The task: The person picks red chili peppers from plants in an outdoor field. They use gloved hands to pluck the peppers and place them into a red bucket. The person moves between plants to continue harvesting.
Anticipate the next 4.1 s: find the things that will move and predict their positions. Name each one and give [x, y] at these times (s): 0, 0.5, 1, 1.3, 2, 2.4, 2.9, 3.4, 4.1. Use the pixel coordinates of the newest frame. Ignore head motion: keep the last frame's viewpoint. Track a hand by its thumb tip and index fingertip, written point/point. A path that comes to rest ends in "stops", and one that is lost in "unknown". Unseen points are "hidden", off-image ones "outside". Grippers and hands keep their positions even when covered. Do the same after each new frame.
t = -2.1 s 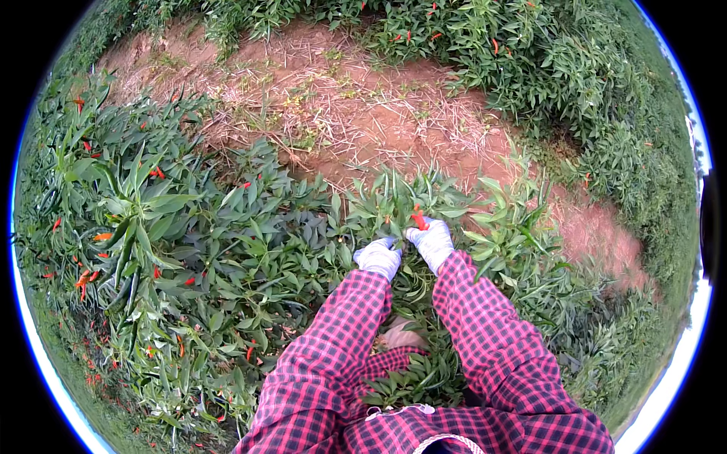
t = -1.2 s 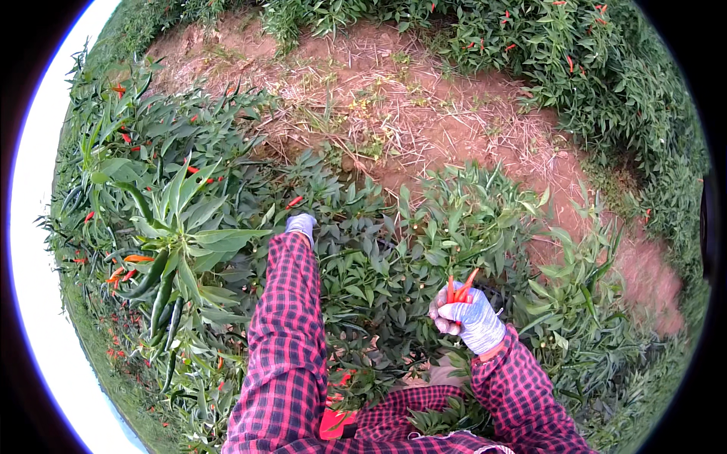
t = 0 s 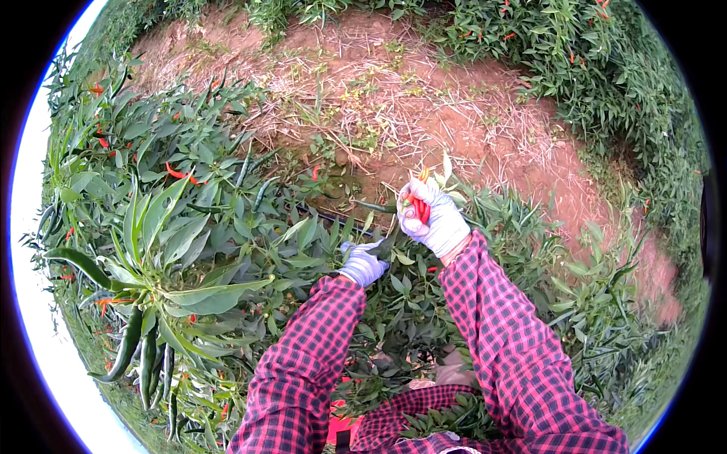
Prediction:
bunch of red chili peppers: [419, 207] [442, 247] [477, 325] [413, 288] [326, 232] [361, 251] [436, 279] [480, 321] hidden
left hand: [390, 262]/[390, 248] [413, 269]/[411, 265] [341, 285]/[326, 265] [314, 324]/[294, 304] [321, 362]/[313, 357] [324, 361]/[315, 354] [325, 353]/[315, 342] [391, 368]/[401, 353] [390, 270]/[390, 236]
right hand: [419, 177]/[409, 192] [426, 260]/[421, 255] [466, 311]/[471, 330] [396, 289]/[393, 283] [313, 241]/[321, 238] [348, 232]/[345, 235] [429, 272]/[422, 271] [470, 319]/[471, 318] [427, 260]/[429, 256]

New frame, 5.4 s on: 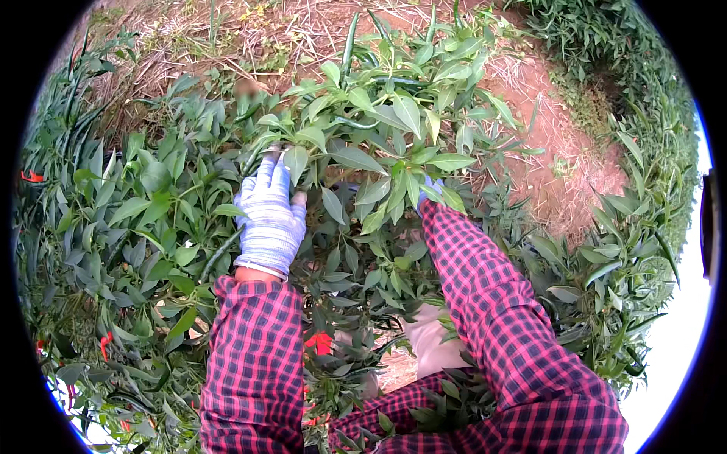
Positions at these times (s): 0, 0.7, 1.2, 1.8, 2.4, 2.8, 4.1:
bunch of red chili peppers: hidden [410, 236] [369, 353] [311, 431] hidden hidden hidden
left hand: [298, 198]/[285, 156] [298, 211]/[282, 179] [352, 382]/[338, 367] [303, 418]/[302, 413] [309, 404]/[300, 400] [239, 382]/[211, 371] [166, 352]/[146, 333]
right hand: [415, 173]/[416, 173] [402, 239]/[400, 237] [370, 374]/[383, 363] [316, 445]/[316, 435] [245, 436]/[238, 427] [232, 294]/[229, 288] [226, 297]/[224, 284]

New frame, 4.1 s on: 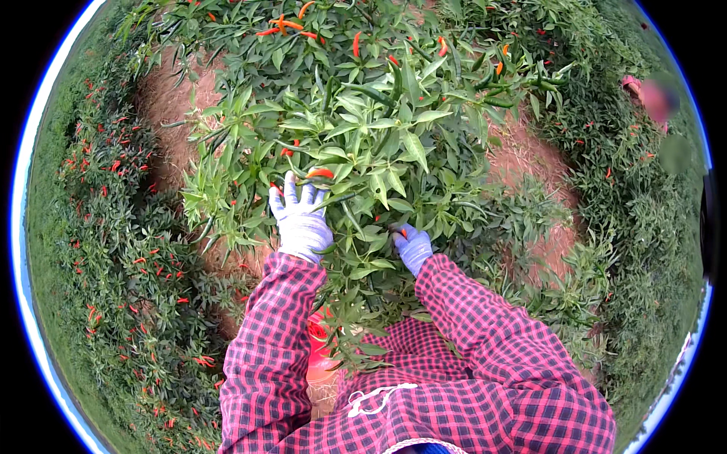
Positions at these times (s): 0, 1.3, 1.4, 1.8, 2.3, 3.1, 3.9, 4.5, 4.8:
bunch of red chili peppers: [402, 233] [306, 291] [298, 291] [307, 182] [390, 171] [386, 161] [380, 151] [400, 150] [383, 177]
left hand: [323, 223]/[319, 191] [298, 309]/[301, 300] [292, 312]/[294, 303] [328, 302]/[327, 278] [400, 200]/[399, 190] [386, 196]/[369, 186] [387, 166]/[377, 155] [387, 188]/[380, 177] [373, 214]/[362, 201]
right hand: [391, 236]/[392, 228] [293, 308]/[294, 298] [283, 306]/[287, 302] [291, 189]/[286, 189] [389, 175]/[383, 168] [376, 174]/[383, 170] [389, 160]/[395, 148] [399, 162]/[408, 165] [375, 193]/[388, 204]

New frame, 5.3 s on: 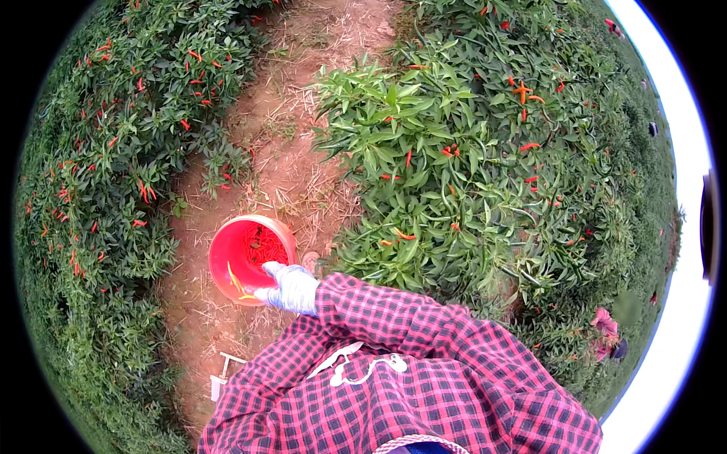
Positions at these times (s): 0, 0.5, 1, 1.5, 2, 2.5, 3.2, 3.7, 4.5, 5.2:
bunch of red chili peppers: hidden hidden [484, 226] [403, 247] hidden hidden [437, 225] [442, 227] [449, 230] [476, 167]
left hand: [343, 288]/[339, 285] [365, 264]/[361, 258] [365, 263]/[364, 256] [396, 287]/[384, 263] [389, 283]/[391, 274] [388, 287]/[396, 276] [388, 287]/[397, 277] [387, 286]/[395, 276] [390, 287]/[400, 277] [419, 198]/[423, 181]
right hand: [267, 289]/[272, 270] [469, 234]/[480, 224] [483, 227]/[489, 223] [417, 243]/[413, 238] [418, 247]/[418, 237] [420, 255]/[414, 246] [432, 237]/[431, 234] [404, 250]/[403, 243] [436, 234]/[437, 235] [473, 171]/[470, 166]

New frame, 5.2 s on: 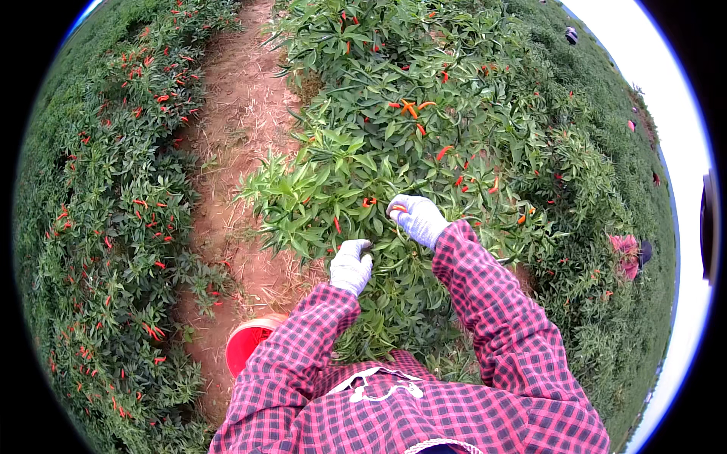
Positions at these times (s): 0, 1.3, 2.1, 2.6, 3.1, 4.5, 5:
bunch of red chili peppers: [398, 210] [379, 180] [379, 180] [362, 188] [366, 191] [356, 200] [349, 221]
left hand: [366, 257]/[363, 241] [357, 219]/[354, 206] [349, 194]/[350, 195] [361, 219]/[360, 214] [346, 201]/[345, 198] [354, 214]/[354, 212] [335, 210]/[336, 204]
right hand: [395, 216]/[393, 211] [370, 186]/[372, 190] [371, 183]/[367, 182] [359, 192]/[367, 191] [356, 193]/[354, 190] [353, 209]/[357, 206] [347, 229]/[345, 227]

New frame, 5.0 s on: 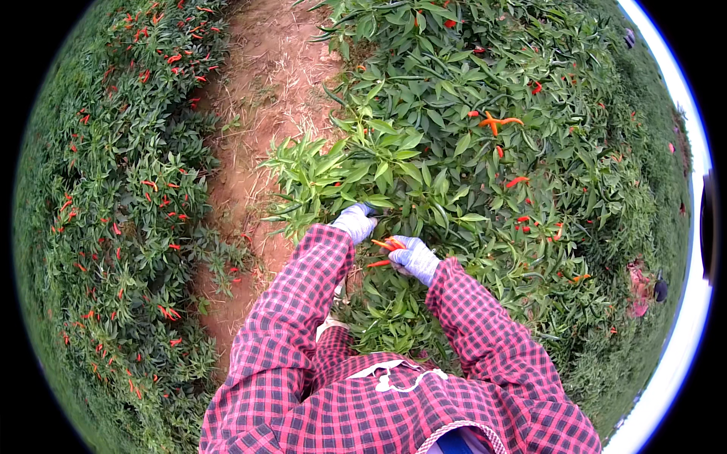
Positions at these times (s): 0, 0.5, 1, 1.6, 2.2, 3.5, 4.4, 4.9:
bunch of red chili peppers: [391, 245] [397, 242] [431, 244] [371, 230] [401, 277] [254, 398] hidden hidden
left hand: [374, 224]/[375, 212] [356, 245]/[363, 237] [355, 230]/[352, 210] [362, 231]/[359, 220] [339, 304]/[328, 283] [249, 409]/[252, 401] [243, 373]/[247, 368] [484, 249]/[492, 229]
right hand: [389, 257]/[385, 250] [410, 250]/[413, 249] [424, 249]/[425, 260] [379, 237]/[382, 226] [390, 288]/[385, 287] [262, 405]/[264, 404] [288, 375]/[290, 366] [567, 285]/[567, 276]

